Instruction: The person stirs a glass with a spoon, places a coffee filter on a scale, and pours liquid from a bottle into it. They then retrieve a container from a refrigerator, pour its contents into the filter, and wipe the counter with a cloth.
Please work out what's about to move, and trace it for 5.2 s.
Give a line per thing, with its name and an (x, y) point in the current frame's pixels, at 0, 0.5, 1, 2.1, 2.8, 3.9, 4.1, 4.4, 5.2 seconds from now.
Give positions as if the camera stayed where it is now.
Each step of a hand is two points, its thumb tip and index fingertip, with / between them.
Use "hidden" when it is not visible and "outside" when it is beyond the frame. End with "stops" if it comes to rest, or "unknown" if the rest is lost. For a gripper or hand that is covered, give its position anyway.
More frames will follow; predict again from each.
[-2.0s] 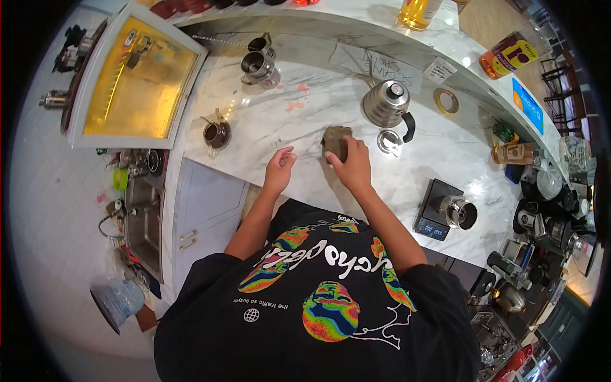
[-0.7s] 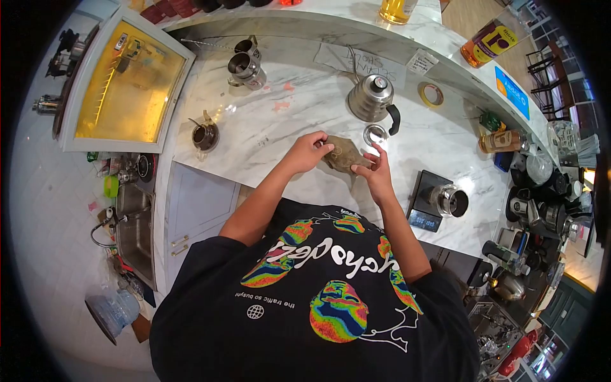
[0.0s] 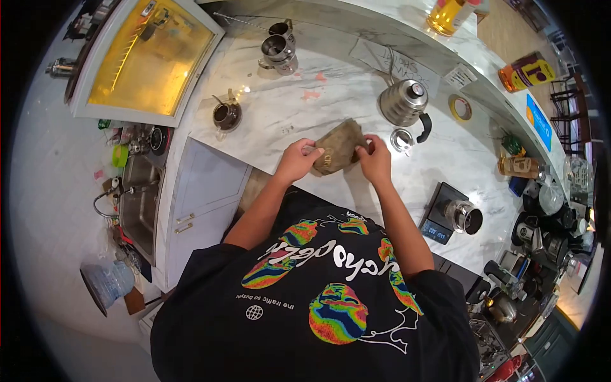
olive-brown cloth: (339, 147) (340, 127) (323, 78) (287, 130) (306, 80) (297, 88) (288, 111) (280, 165) (274, 106)
left hand: (320, 152)/(314, 147) (263, 137)/(258, 123) (259, 140)/(256, 125) (257, 140)/(256, 127) (258, 140)/(257, 126) (258, 140)/(257, 127) (258, 140)/(256, 127) (258, 143)/(257, 128) (249, 146)/(250, 132)
right hand: (355, 151)/(365, 140) (338, 129)/(354, 112) (327, 76)/(329, 60) (289, 148)/(283, 128) (305, 88)/(304, 68) (299, 96)/(290, 84) (290, 121)/(280, 109) (283, 175)/(273, 160) (282, 122)/(271, 104)

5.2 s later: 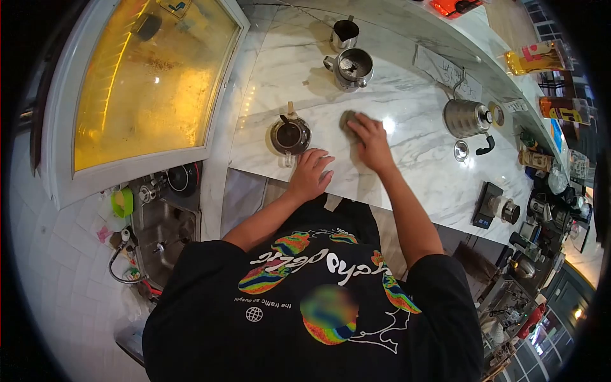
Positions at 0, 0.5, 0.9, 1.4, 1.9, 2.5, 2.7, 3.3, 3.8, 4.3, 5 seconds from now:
olive-brown cloth: (351, 124) (359, 200) (384, 143) (340, 137) (389, 208) (384, 195) (403, 199) (404, 175) (437, 119) (395, 108) (371, 87)
left hand: (330, 174)/(331, 159) (325, 177)/(328, 164) (325, 177)/(328, 164) (325, 177)/(328, 165) (325, 176)/(328, 164) (331, 174)/(334, 162) (339, 173)/(339, 161) stops
right hand: (361, 143)/(350, 123) (368, 215)/(356, 203) (388, 149)/(389, 129) (354, 150)/(340, 139) (396, 221)/(391, 203) (383, 208)/(384, 192) (408, 208)/(409, 190) (403, 191)/(403, 172) (438, 124)/(439, 107) (404, 118)/(392, 106) (373, 81)/(367, 68)

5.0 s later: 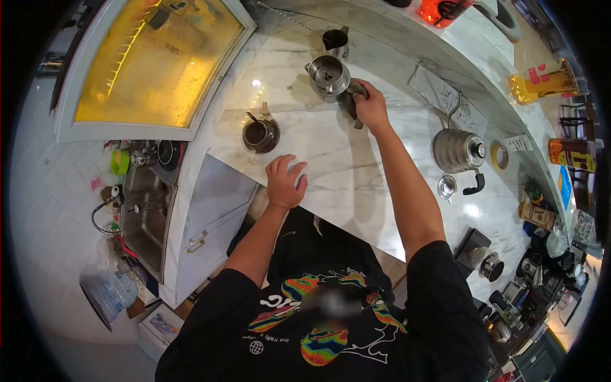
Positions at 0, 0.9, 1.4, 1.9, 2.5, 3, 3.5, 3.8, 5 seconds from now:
olive-brown cloth: (353, 100) (347, 80) (341, 102) (334, 104) (331, 88) (336, 79) (317, 98) (317, 130) (283, 197)
steel coffee filter on glass mug: (328, 77) (317, 77) (312, 79) (310, 74) (305, 67) (304, 61) stops
left hand: (304, 177)/(305, 164) (304, 177)/(305, 164) (304, 177)/(305, 164) (304, 178)/(305, 164) (304, 177)/(305, 164) (304, 178)/(304, 164) (304, 182)/(304, 168) (285, 195)/(285, 185) (251, 161)/(252, 162)
right hand: (355, 94)/(354, 81) (351, 89)/(340, 79) (349, 119)/(336, 109) (348, 114)/(333, 107) (341, 99)/(329, 88) (336, 91)/(331, 80) (327, 113)/(315, 103) (327, 145)/(314, 134) (292, 215)/(284, 196)

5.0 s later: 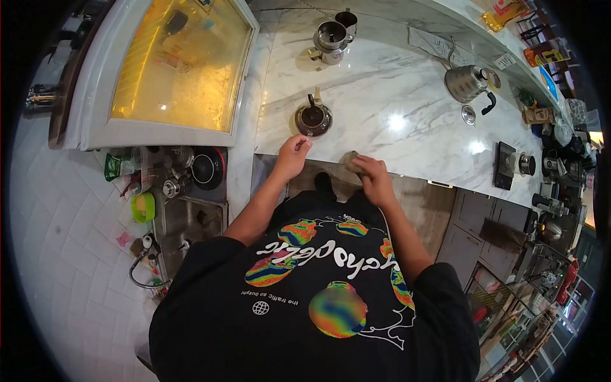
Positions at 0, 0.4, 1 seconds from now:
olive-brown cloth: (354, 163) (397, 114) (395, 69)
glass teapot of dark coffee with spoon: (313, 118) (322, 129) (341, 147)
left hand: (310, 142)/(309, 144) (312, 152)/(314, 154) (333, 178)/(334, 179)
right hand: (366, 177)/(355, 161) (402, 126)/(399, 108) (408, 82)/(397, 65)

